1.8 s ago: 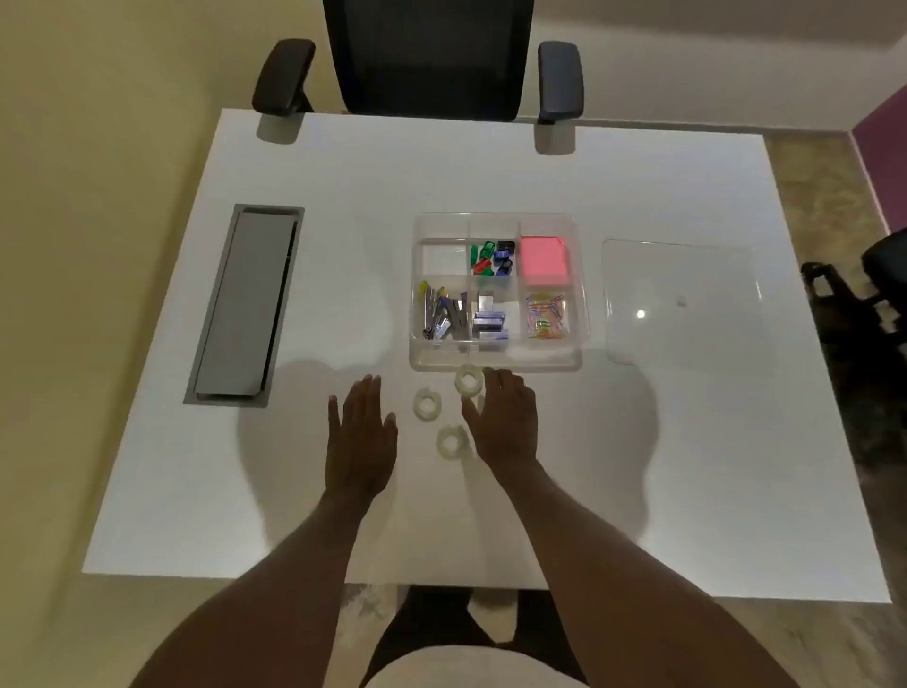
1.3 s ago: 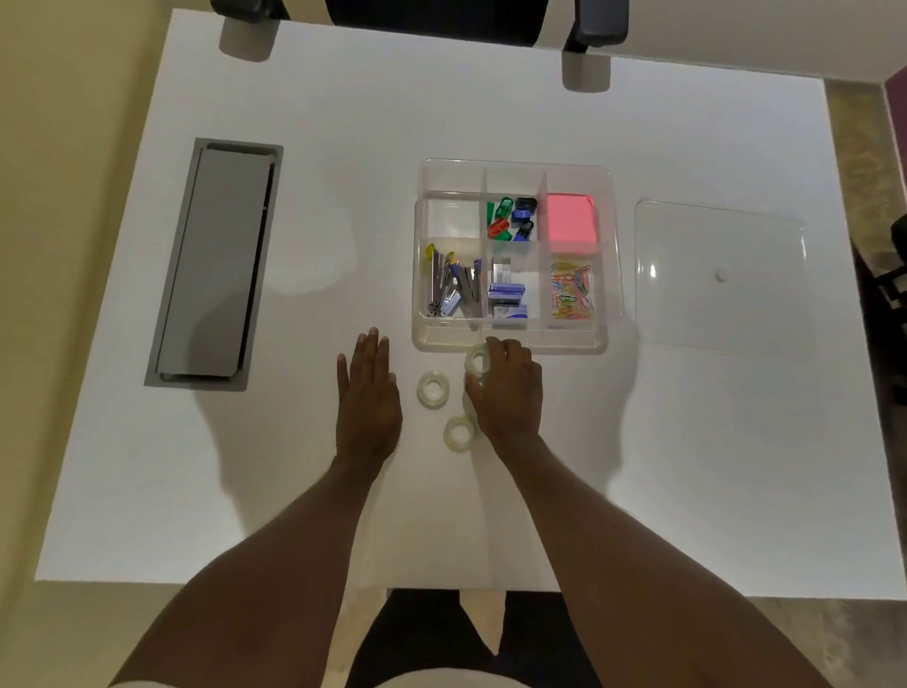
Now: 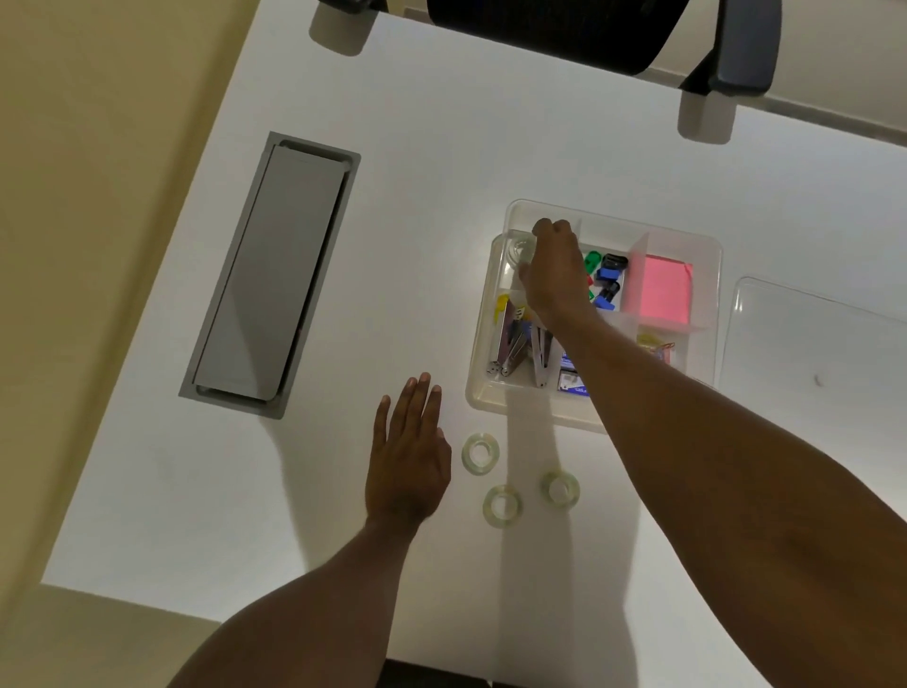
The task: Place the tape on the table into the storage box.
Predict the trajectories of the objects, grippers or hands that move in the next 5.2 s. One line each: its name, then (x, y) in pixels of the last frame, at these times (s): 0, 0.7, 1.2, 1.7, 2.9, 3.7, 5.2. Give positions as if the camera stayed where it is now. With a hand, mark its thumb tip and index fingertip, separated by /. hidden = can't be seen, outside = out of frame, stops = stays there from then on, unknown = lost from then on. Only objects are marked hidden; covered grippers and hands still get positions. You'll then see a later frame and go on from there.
clear tape roll: (480, 454) (480, 454) (479, 452) (545, 302) (520, 267) stops
clear tape roll: (561, 489) (561, 489) (561, 489) (561, 489) (561, 489) (564, 471) hidden
right hand: (535, 265)/(538, 240) (480, 430)/(497, 409) (462, 473)/(491, 432) (525, 312)/(555, 276) (533, 370)/(536, 365) (545, 476)/(578, 444) (543, 284)/(535, 257)

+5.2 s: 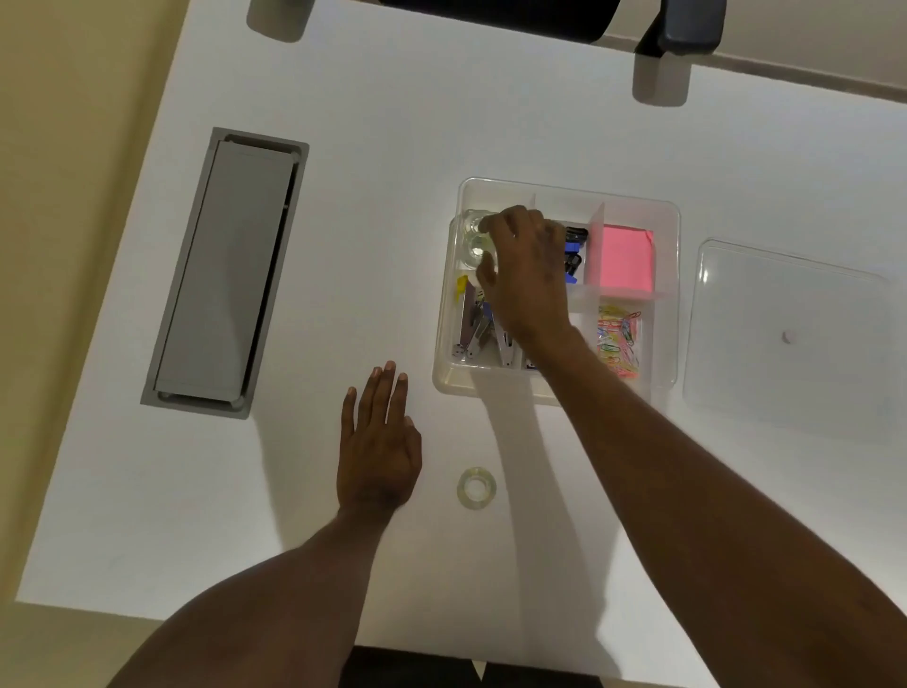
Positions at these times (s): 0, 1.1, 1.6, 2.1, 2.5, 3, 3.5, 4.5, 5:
clear tape roll: (476, 488) (477, 471) (511, 283) (505, 238) (503, 237) (498, 236) hidden hidden hidden
right hand: (498, 261)/(486, 234) (462, 493)/(480, 445) (494, 297)/(516, 263) (515, 247)/(516, 220) (510, 247)/(504, 214) (519, 246)/(512, 220) (490, 254)/(492, 219) (475, 252)/(471, 229) (510, 252)/(497, 226)

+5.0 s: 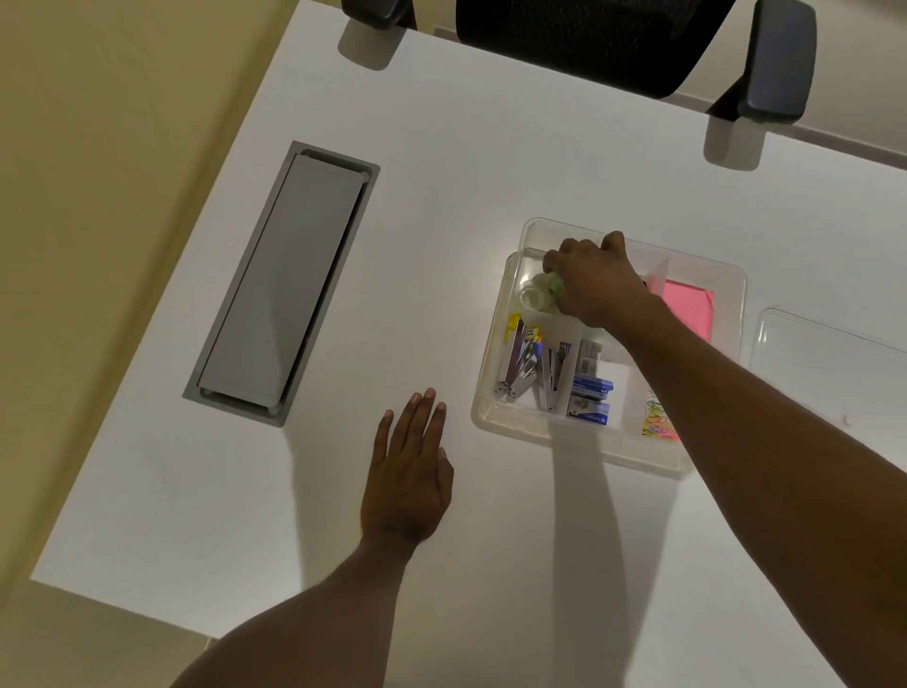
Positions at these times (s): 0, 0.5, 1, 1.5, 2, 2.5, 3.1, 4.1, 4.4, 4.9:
right hand: (566, 296)/(555, 268) (571, 294)/(557, 261) (575, 286)/(560, 265) (535, 294)/(530, 287) (558, 295)/(541, 286) (574, 293)/(539, 280) (575, 288)/(554, 261) (555, 305)/(529, 304) (562, 303)/(533, 305) (547, 354)/(548, 320)

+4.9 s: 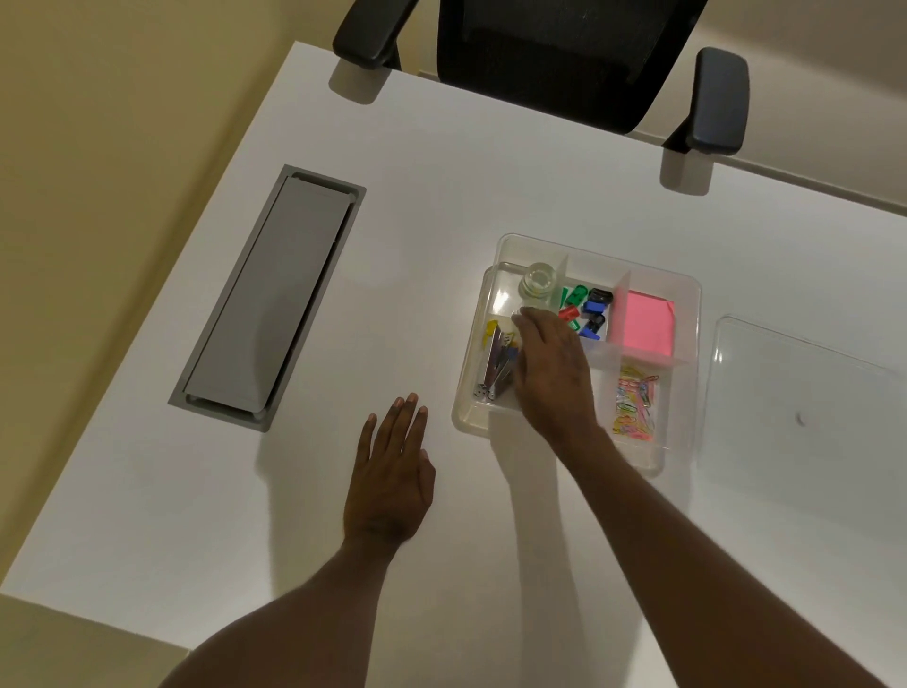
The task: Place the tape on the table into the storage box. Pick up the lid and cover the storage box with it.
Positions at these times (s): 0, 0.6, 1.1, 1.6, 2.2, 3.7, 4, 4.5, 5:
clear plastic lid: (801, 418) (801, 418) (801, 418) (801, 418) (799, 421) (802, 321) (735, 260) (636, 286) (597, 335)
left hand: (424, 451)/(420, 411) (424, 471)/(416, 424) (452, 551)/(428, 489) (599, 578)/(598, 524) (747, 494)/(738, 453) (740, 293)/(754, 292) (653, 217)/(635, 217) (526, 237)/(531, 232) (497, 317)/(490, 311)
right hand: (522, 356)/(522, 324) (541, 467)/(559, 421) (594, 570)/(596, 533) (731, 602)/(741, 578) outside outside outside (901, 332)/(855, 345) (758, 380)/(774, 373)

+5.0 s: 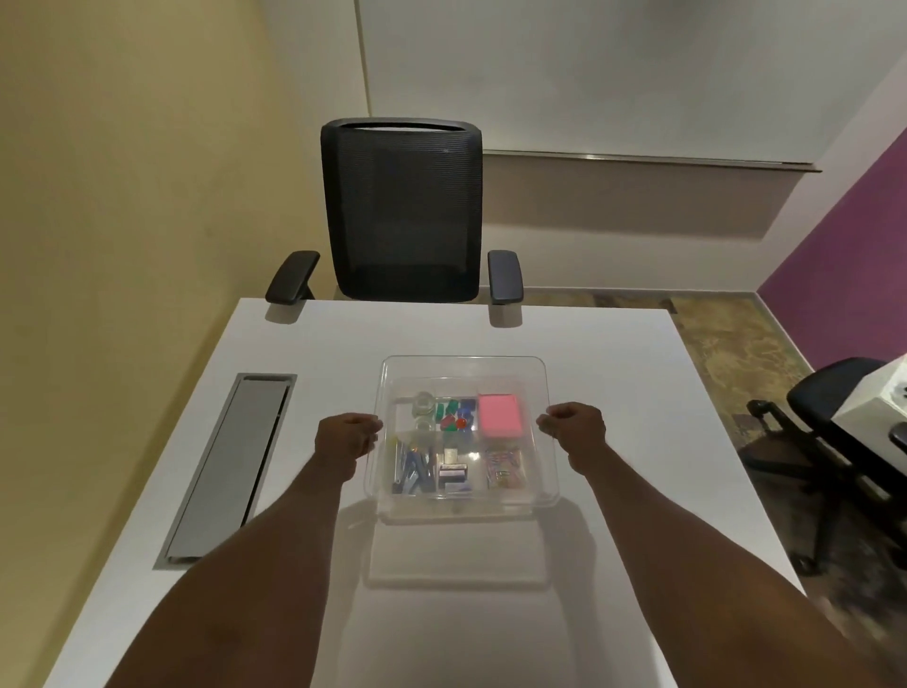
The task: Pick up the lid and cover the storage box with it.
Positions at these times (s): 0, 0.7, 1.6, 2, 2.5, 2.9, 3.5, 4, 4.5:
clear plastic lid: (462, 427) (456, 441) (467, 457) (478, 501) (478, 507) stops
left hand: (381, 429)/(378, 427) (385, 442)/(381, 441) (396, 458)/(394, 458) (400, 504)/(398, 504) (422, 485)/(402, 463) (421, 446)/(402, 432) (425, 456)/(407, 429) (496, 510)/(478, 461) (500, 520)/(482, 463)
right hand: (539, 423)/(547, 417) (529, 429)/(534, 425) (542, 447)/(546, 444) (554, 489)/(559, 485) (541, 474)/(551, 458) (539, 433)/(538, 440) (539, 436)/(538, 437) (552, 470)/(551, 469) (563, 567)/(556, 560)

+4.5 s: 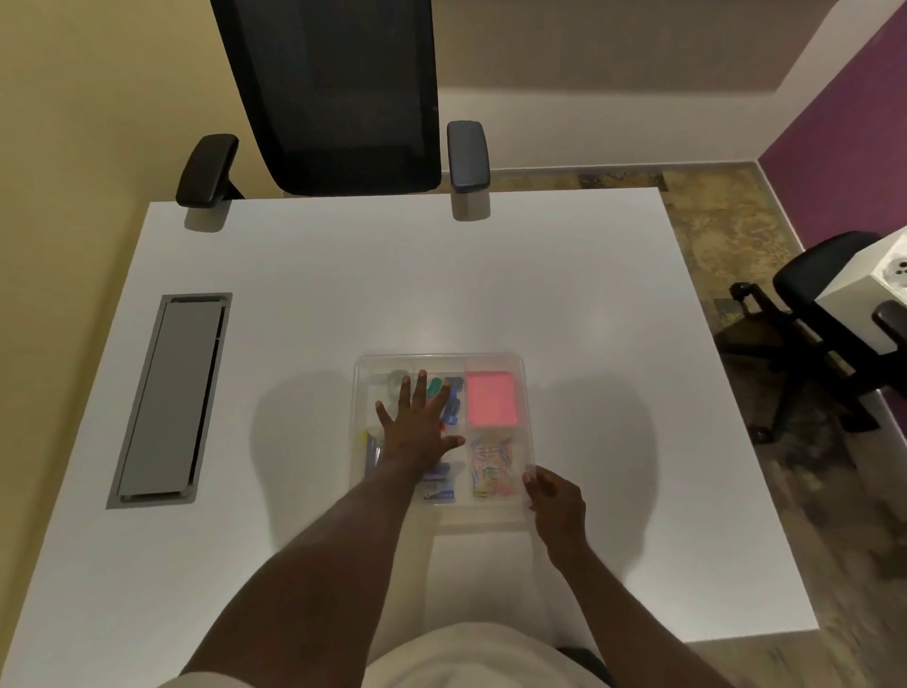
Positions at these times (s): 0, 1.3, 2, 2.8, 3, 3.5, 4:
left hand: (463, 435)/(443, 379) (434, 436)/(416, 402) (370, 486)/(363, 498) (375, 422)/(350, 385) (384, 419)/(350, 382) (415, 455)/(390, 411) (422, 508)/(420, 443)
right hand: (527, 477)/(520, 470) (453, 510)/(452, 461) (454, 510)/(452, 464) (450, 514)/(450, 465) (449, 514)/(450, 465) (442, 505)/(458, 456) (449, 506)/(451, 443)

